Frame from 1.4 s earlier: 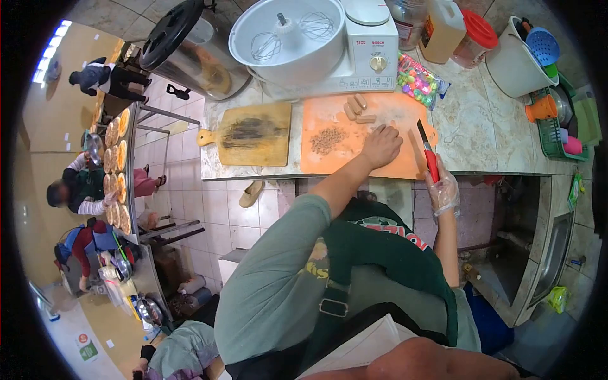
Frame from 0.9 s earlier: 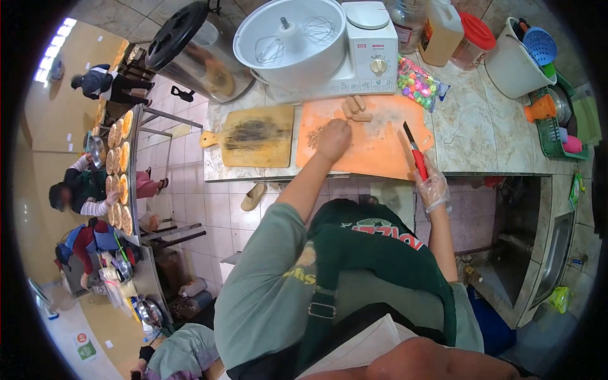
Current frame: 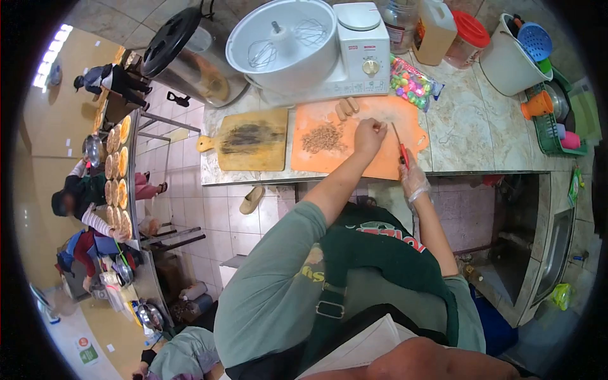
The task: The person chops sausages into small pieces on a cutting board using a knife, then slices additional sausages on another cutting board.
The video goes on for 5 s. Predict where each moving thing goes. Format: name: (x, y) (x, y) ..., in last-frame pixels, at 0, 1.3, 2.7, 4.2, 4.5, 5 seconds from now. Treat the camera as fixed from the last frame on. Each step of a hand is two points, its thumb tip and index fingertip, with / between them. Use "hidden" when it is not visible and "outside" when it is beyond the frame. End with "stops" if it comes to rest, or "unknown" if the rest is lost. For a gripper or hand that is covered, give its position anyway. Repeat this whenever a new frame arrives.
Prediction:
red-handled knife: (401, 145) (395, 162) (389, 151) (390, 167) (387, 157) (384, 145)
left hand: (387, 126)/(380, 129) (381, 135)/(377, 138) (380, 135)/(376, 138) (380, 134)/(373, 132) (376, 135)/(372, 136) (376, 137)/(372, 137)
right hand: (403, 164)/(410, 146) (399, 188)/(400, 165) (394, 178)/(397, 155) (395, 196)/(396, 168) (391, 183)/(394, 159) (386, 167)/(388, 144)

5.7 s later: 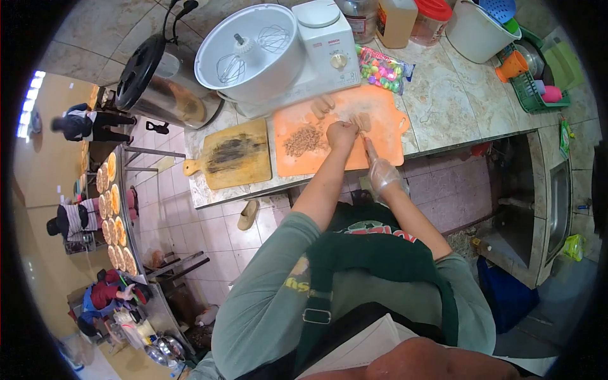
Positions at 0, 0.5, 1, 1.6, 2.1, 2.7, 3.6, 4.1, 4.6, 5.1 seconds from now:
red-handled knife: (364, 138) (369, 150) (361, 134) (374, 155) (374, 157) (366, 141) (365, 153) (356, 141) (355, 138) (360, 135)
left hand: (354, 128)/(351, 132) (355, 130)/(352, 131) (355, 128)/(352, 131) (358, 125)/(353, 123) (370, 120)/(366, 114) (349, 127)/(342, 120) (346, 127)/(343, 130) stops
right hand: (377, 168)/(372, 139) (381, 177)/(376, 149) (373, 159)/(367, 133) (385, 181)/(382, 154) (389, 184)/(379, 155) (375, 163)/(373, 143) (377, 180)/(372, 153) (369, 169)/(364, 142) (366, 163)/(362, 142) (370, 159)/(362, 136)

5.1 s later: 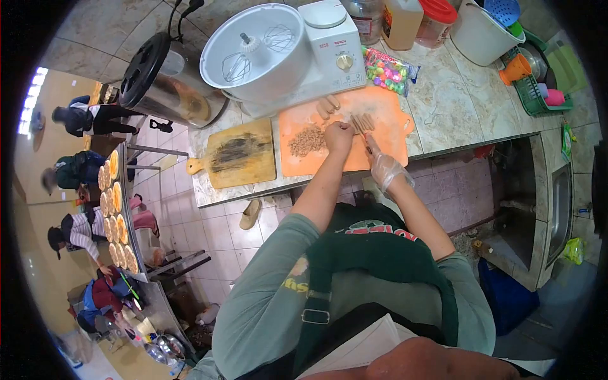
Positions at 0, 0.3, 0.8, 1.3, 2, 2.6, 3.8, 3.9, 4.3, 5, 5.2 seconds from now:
red-handled knife: (366, 136) (361, 139) (369, 155) (384, 149) (397, 140) (384, 146) (379, 140) (380, 138) (379, 145) (378, 140) (373, 137)
left hand: (350, 128)/(348, 128) (351, 129)/(348, 128) (351, 127)/(347, 129) (359, 120)/(346, 116) (363, 129)/(359, 117) (368, 142)/(369, 132) (362, 134)/(358, 120) (362, 134)/(359, 120) stops
right hand: (375, 160)/(367, 137) (371, 163)/(366, 140) (382, 183)/(375, 155) (395, 170)/(390, 149) (412, 167)/(404, 148) (403, 167)/(393, 153) (388, 163)/(386, 144) (388, 160)/(386, 141) (388, 166)/(388, 146) (385, 162)/(385, 143) (384, 160)/(380, 140)

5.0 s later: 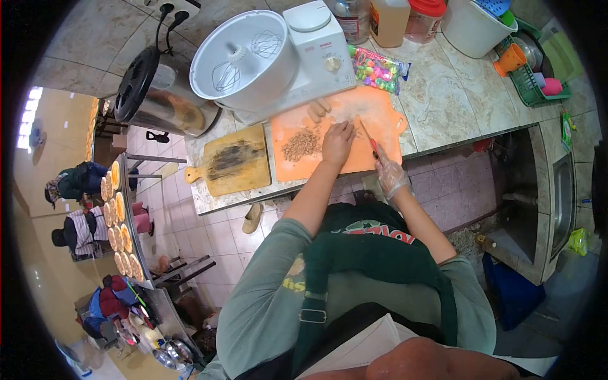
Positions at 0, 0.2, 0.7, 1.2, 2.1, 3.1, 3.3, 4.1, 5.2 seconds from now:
red-handled knife: (371, 141) (364, 139) (369, 146) (368, 145) (365, 148) (360, 144) (356, 141) (362, 153) (356, 149)
left hand: (355, 133)/(352, 124) (354, 133)/(352, 126) (353, 132)/(351, 126) (352, 134)/(350, 131) (350, 134)/(348, 133) (349, 137)/(346, 134) (348, 137)/(346, 134) (346, 139)/(344, 137) (344, 141)/(342, 139)
right hand: (378, 163)/(377, 143) (376, 161)/(372, 141) (378, 169)/(374, 146) (380, 172)/(374, 146) (378, 172)/(370, 147) (375, 169)/(367, 143) (374, 168)/(363, 142) (374, 173)/(368, 152) (372, 171)/(365, 148)

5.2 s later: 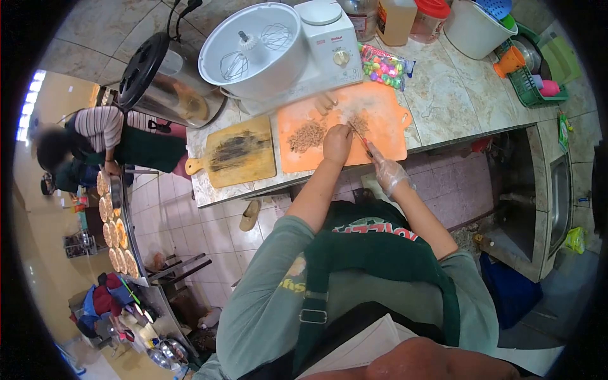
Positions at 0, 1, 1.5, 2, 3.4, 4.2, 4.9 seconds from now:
red-handled knife: (364, 141) (361, 141) (370, 152) (362, 144) (364, 153) (362, 152) (358, 155)
left hand: (351, 133)/(349, 132) (350, 133)/(348, 133) (349, 135)/(347, 133) (348, 135)/(347, 135) (344, 136)/(342, 134) (340, 138)/(340, 136) (337, 138)/(336, 137)
right hand: (379, 163)/(372, 140) (375, 160)/(366, 139) (380, 174)/(377, 152) (380, 167)/(368, 145) (379, 175)/(369, 153) (377, 176)/(367, 152) (375, 177)/(363, 152)

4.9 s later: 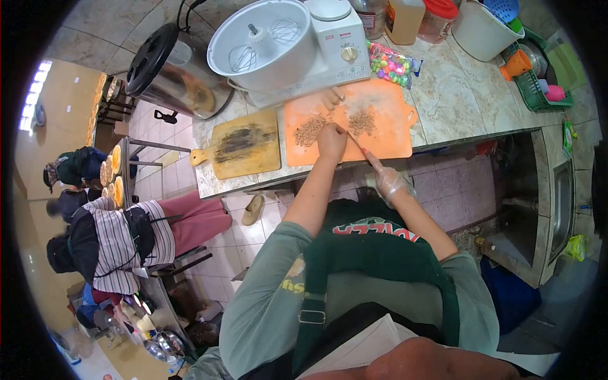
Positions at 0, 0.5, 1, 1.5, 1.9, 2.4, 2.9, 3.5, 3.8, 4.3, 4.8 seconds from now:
red-handled knife: (363, 150) (363, 154) (358, 152) (379, 149) (360, 155) (361, 148) (358, 147) (366, 159) (368, 149) (358, 153) (359, 154)
left hand: (343, 133)/(342, 132) (340, 133)/(333, 128) (342, 137)/(330, 128) (347, 126)/(347, 125) (339, 122)/(337, 122) (343, 134)/(340, 135) (342, 134)/(340, 135) (353, 132)/(353, 133) (346, 133)/(343, 131) (341, 140)/(339, 140) (340, 138)/(337, 139)
right hand: (379, 173)/(368, 148) (381, 178)/(368, 154) (374, 174)/(366, 151) (390, 171)/(386, 149) (375, 175)/(367, 155) (374, 168)/(367, 148) (371, 167)/(363, 147) (381, 181)/(372, 158) (379, 171)/(373, 150) (371, 173)/(364, 152) (372, 174)/(364, 153)

